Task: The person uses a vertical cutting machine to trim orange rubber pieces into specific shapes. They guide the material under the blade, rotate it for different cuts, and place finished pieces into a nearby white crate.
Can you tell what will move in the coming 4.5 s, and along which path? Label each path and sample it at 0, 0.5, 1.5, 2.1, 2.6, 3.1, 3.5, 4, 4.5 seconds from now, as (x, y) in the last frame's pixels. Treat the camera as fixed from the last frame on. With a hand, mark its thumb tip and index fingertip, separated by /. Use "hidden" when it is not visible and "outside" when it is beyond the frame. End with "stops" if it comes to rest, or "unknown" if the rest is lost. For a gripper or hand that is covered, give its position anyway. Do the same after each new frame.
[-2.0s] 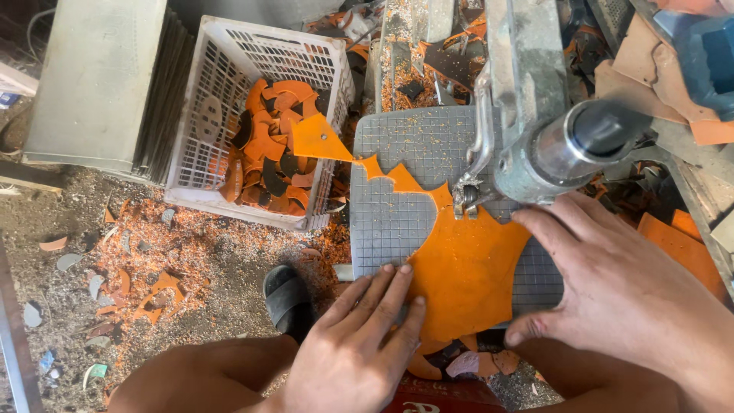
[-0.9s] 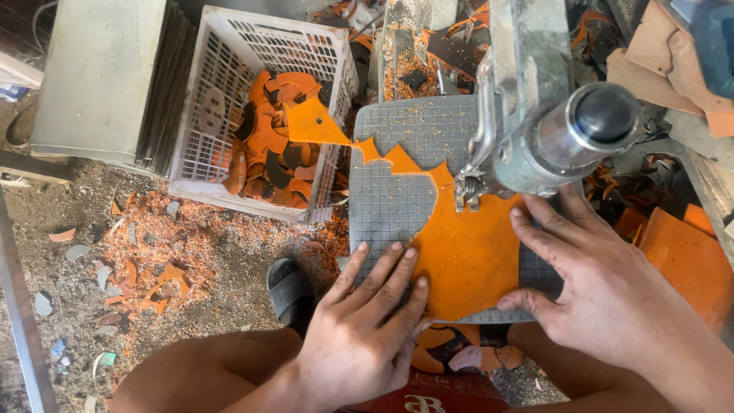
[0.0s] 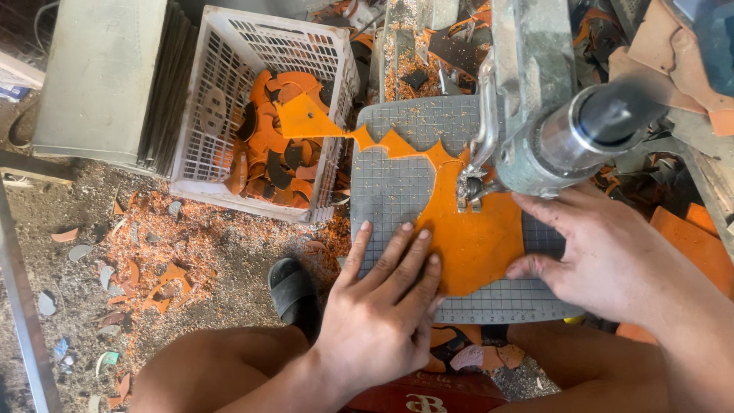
orange rubber sheet with jagged tail: (470, 232) (470, 224) (449, 177) (449, 185) (443, 171) (439, 167) (433, 166) (426, 182) (426, 190)
left hand: (426, 299)/(434, 260) (433, 283)/(437, 245) (496, 276)/(471, 230) (431, 245)/(423, 233) (447, 243)/(432, 230) (449, 253)/(435, 232) (436, 261)/(429, 231) (413, 250)/(399, 221) (430, 246)/(412, 224)
right hand: (519, 273)/(516, 188) (528, 248)/(534, 203) (542, 197)/(543, 187) (473, 265)/(509, 226) (481, 246)/(518, 237) (489, 229)/(525, 221) (496, 217)/(520, 205) (506, 205)/(507, 196) (510, 193)/(505, 174)

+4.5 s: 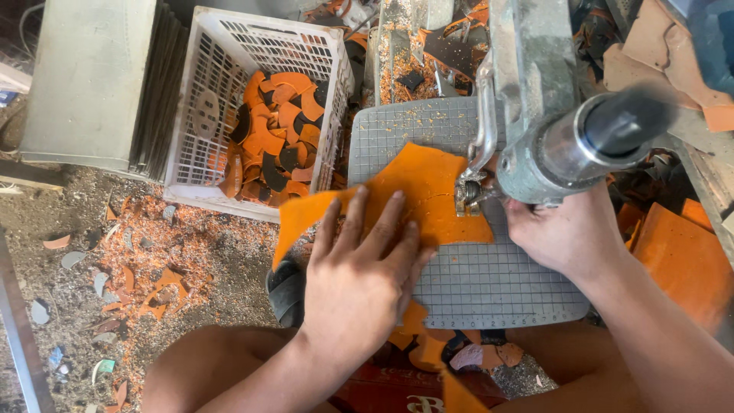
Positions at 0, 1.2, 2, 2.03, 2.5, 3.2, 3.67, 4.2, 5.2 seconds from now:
orange rubber sheet with jagged tail: (422, 193) (421, 156) (423, 114) (431, 111) (451, 151) (489, 230) (480, 229) (476, 225) (481, 219)
left hand: (427, 251)/(408, 228) (446, 213)/(430, 192) (400, 169)/(421, 124) (399, 166)/(417, 118) (454, 375)/(459, 354) (442, 283)/(449, 251) (428, 277)/(443, 241) (421, 252)/(433, 232) (430, 198)/(404, 173)
right hand: (506, 194)/(501, 176) (483, 165)/(478, 134) (508, 160)/(512, 146) (512, 160)/(517, 147) (547, 250)/(558, 216) (519, 262)/(503, 201) (527, 249)/(524, 220) (507, 250)/(522, 210) (477, 243)/(515, 204)

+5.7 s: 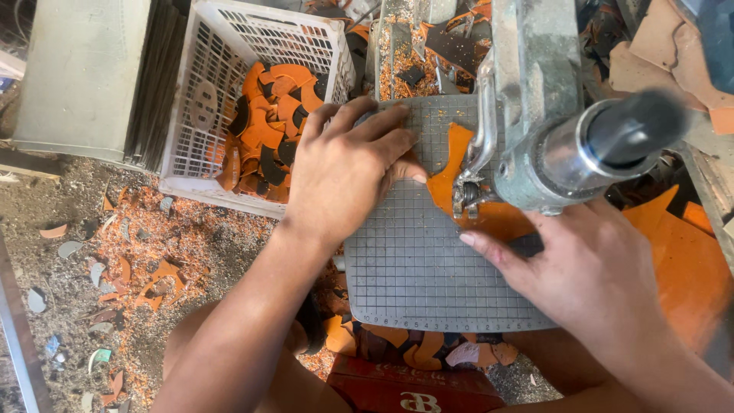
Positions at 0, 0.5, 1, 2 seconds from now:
orange rubber sheet with jagged tail: (487, 218) (501, 227) (492, 245) (488, 238)
left hand: (426, 178)/(407, 134) (437, 268)/(430, 235) (461, 326)/(443, 258) (464, 289)/(441, 230)
right hand: (474, 244)/(515, 197) (610, 271)/(544, 242) (567, 288)/(536, 267) (543, 282)/(521, 261)

